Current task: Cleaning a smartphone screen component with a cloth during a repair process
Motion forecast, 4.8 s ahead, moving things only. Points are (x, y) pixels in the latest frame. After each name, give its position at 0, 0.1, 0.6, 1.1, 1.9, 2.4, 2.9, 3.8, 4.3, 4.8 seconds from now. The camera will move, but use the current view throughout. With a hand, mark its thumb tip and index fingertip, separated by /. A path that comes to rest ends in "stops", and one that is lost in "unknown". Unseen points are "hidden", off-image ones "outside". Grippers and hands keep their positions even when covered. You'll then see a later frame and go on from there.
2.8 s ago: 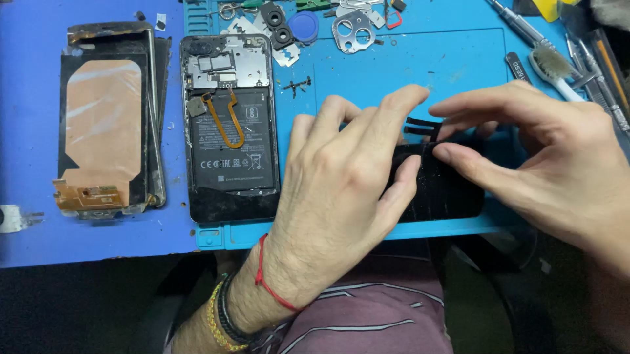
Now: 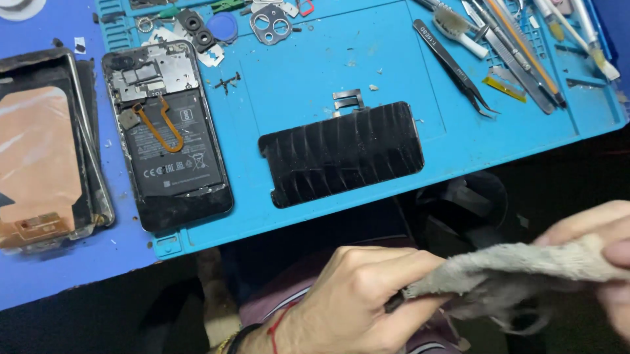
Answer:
grey cleaning cloth: (512, 275) (474, 263) (443, 255) (541, 265) (448, 288) (427, 266) (460, 262) (466, 133) (446, 287) (473, 290)
left hand: (449, 288)/(441, 286) (434, 287)/(420, 289) (438, 283)/(415, 279) (439, 219)/(433, 209) (448, 310)/(432, 262) (426, 253)/(409, 256) (433, 255)/(403, 236) (396, 164)/(394, 156) (433, 274)/(431, 273) (459, 261)/(439, 246)
right hand: (588, 288)/(585, 255) (574, 299)/(566, 245) (471, 278)/(477, 278) (615, 213)/(622, 226) (450, 298)/(470, 297) (430, 294)/(437, 272) (486, 272)/(448, 253) (442, 142)/(440, 117) (498, 286)/(486, 292) (529, 292)/(518, 290)

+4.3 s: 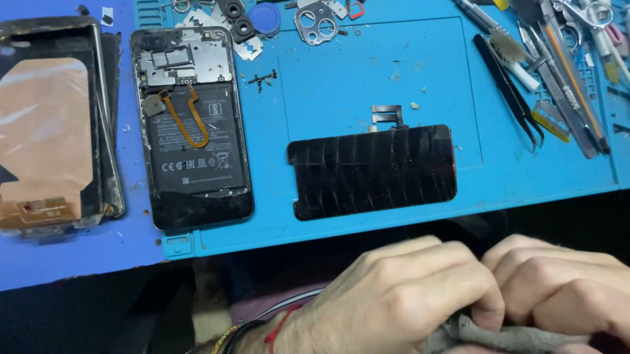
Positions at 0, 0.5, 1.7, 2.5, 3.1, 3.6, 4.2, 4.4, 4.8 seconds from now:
grey cleaning cloth: (497, 337) (524, 343) (522, 172) (491, 136) (494, 135) (490, 133) (485, 136) (482, 135) (491, 133)
left hand: (499, 329)/(482, 319) (513, 311)/(492, 291) (427, 168)/(435, 164) (431, 175)/(433, 166) (427, 168)/(423, 171) stops
right hand: (562, 349)/(530, 343) outside/(569, 348) (521, 162)/(509, 156) (476, 164)/(453, 138) (484, 154)/(458, 129) (465, 140)/(462, 144) (456, 144)/(459, 150) (457, 147)/(449, 152) (457, 147)/(454, 142)

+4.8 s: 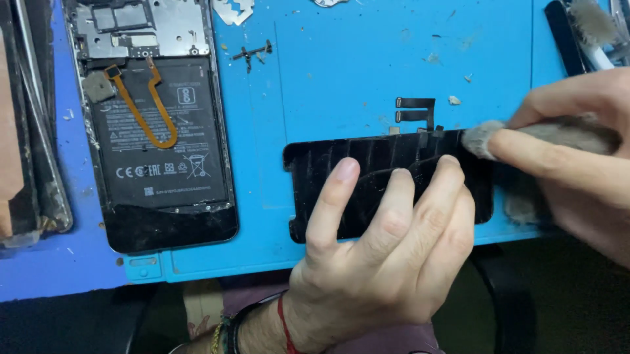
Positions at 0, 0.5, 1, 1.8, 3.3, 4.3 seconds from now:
grey cleaning cloth: (541, 141) (506, 142) (502, 137) (529, 137) (485, 142) (506, 140)
left hand: (465, 198)/(456, 203) (459, 220)/(455, 192) (452, 221)/(453, 196) (448, 230)/(453, 198) (452, 222)/(452, 193) (452, 224)/(451, 195)
right hand: (493, 154)/(489, 146) (491, 153)/(461, 143) (499, 157)/(453, 124) (491, 153)/(452, 131) (490, 156)/(436, 140) (477, 156)/(442, 151)

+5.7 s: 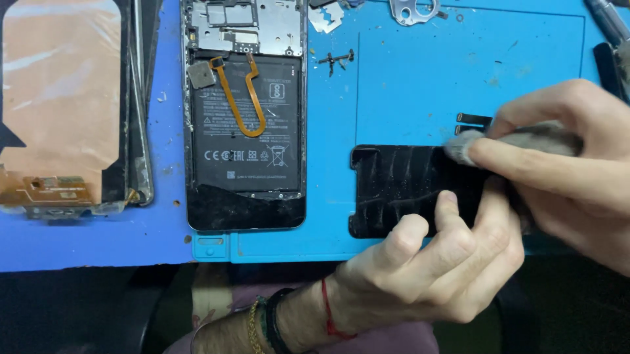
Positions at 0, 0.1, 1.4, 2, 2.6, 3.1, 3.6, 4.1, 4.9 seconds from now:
grey cleaning cloth: (522, 145) (516, 145) (518, 146) (505, 151) (539, 156) (497, 147) (455, 150) (458, 143) (471, 138)
black phone screen with flex cable: (436, 190) (435, 189) (437, 190) (433, 197) (431, 196) (423, 193) (409, 192) stops
left hand: (498, 236)/(496, 212) (498, 236)/(496, 215) (494, 239)/(494, 215) (444, 266)/(455, 231) (434, 252)/(444, 222) (432, 250)/(441, 220) (426, 252)/(442, 213) (414, 258)/(435, 213) (406, 263)/(431, 218)
right hand: (497, 162)/(460, 142) (495, 167)/(461, 141) (472, 176)/(462, 160) (489, 160)/(449, 157) (509, 163)/(467, 153) (479, 157)/(446, 145) (462, 154)/(418, 155) (434, 148)/(400, 151) (437, 141)/(400, 141)

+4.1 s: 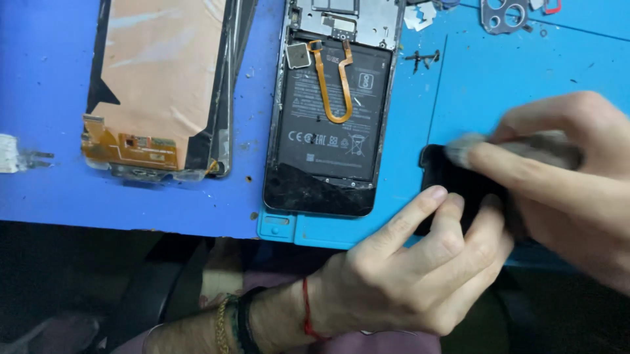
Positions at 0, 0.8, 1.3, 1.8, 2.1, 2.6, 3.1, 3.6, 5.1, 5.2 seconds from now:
grey cleaning cloth: (527, 151) (540, 148) (548, 151) (532, 147) (533, 153) (519, 149) (486, 147) (524, 156) (529, 170) (500, 155)
black phone screen with flex cable: (477, 192) (478, 192) (480, 193) (481, 190) (481, 190) (480, 190) (468, 196) (477, 196) (481, 205) (472, 201)
left hand: (491, 256)/(502, 216) (482, 261)/(497, 221) (488, 257)/(494, 222) (497, 259)/(508, 218) (496, 258)/(508, 222) (497, 259)/(508, 225) (499, 266)/(514, 230) (485, 264)/(498, 234) stops
right hand: (497, 154)/(462, 153) (500, 148)/(463, 144) (512, 161)/(479, 146) (502, 151)/(472, 150) (495, 151)/(465, 153) (495, 150)/(465, 148) (476, 149)/(441, 152) (481, 159)/(458, 161) (492, 175)/(462, 168) (476, 172)/(447, 164)

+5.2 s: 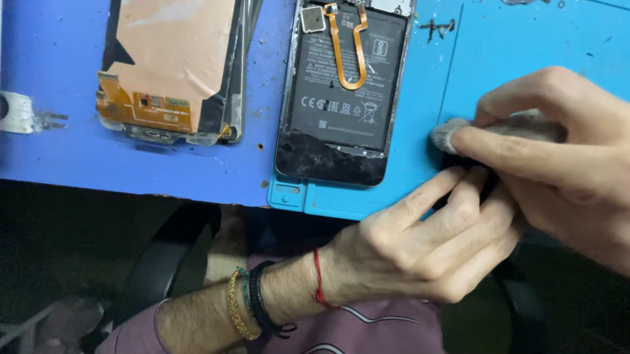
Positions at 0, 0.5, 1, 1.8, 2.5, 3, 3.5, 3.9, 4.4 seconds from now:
grey cleaning cloth: (512, 128) (521, 130) (528, 132) (513, 126) (524, 126) (516, 126) (523, 122) (545, 120) (538, 122)
black phone screen with flex cable: (482, 172) (488, 176) (488, 176) (486, 171) (488, 168) (485, 170) (488, 167) (495, 169) (500, 171)
left hand: (506, 228)/(509, 209) (504, 232)/(511, 210) (506, 228)/(506, 212) (510, 232)/(516, 210) (510, 232)/(518, 208) (508, 230)/(515, 208) (511, 230)/(520, 207) (514, 232)/(524, 207) (515, 232)/(531, 204)
right hand: (487, 147)/(458, 138) (488, 147)/(461, 138) (483, 149)/(461, 141) (481, 129)/(453, 130) (489, 126)/(465, 129) (476, 129)/(454, 134) (487, 138)/(460, 134) (493, 127)/(473, 123) (505, 127)/(462, 132)

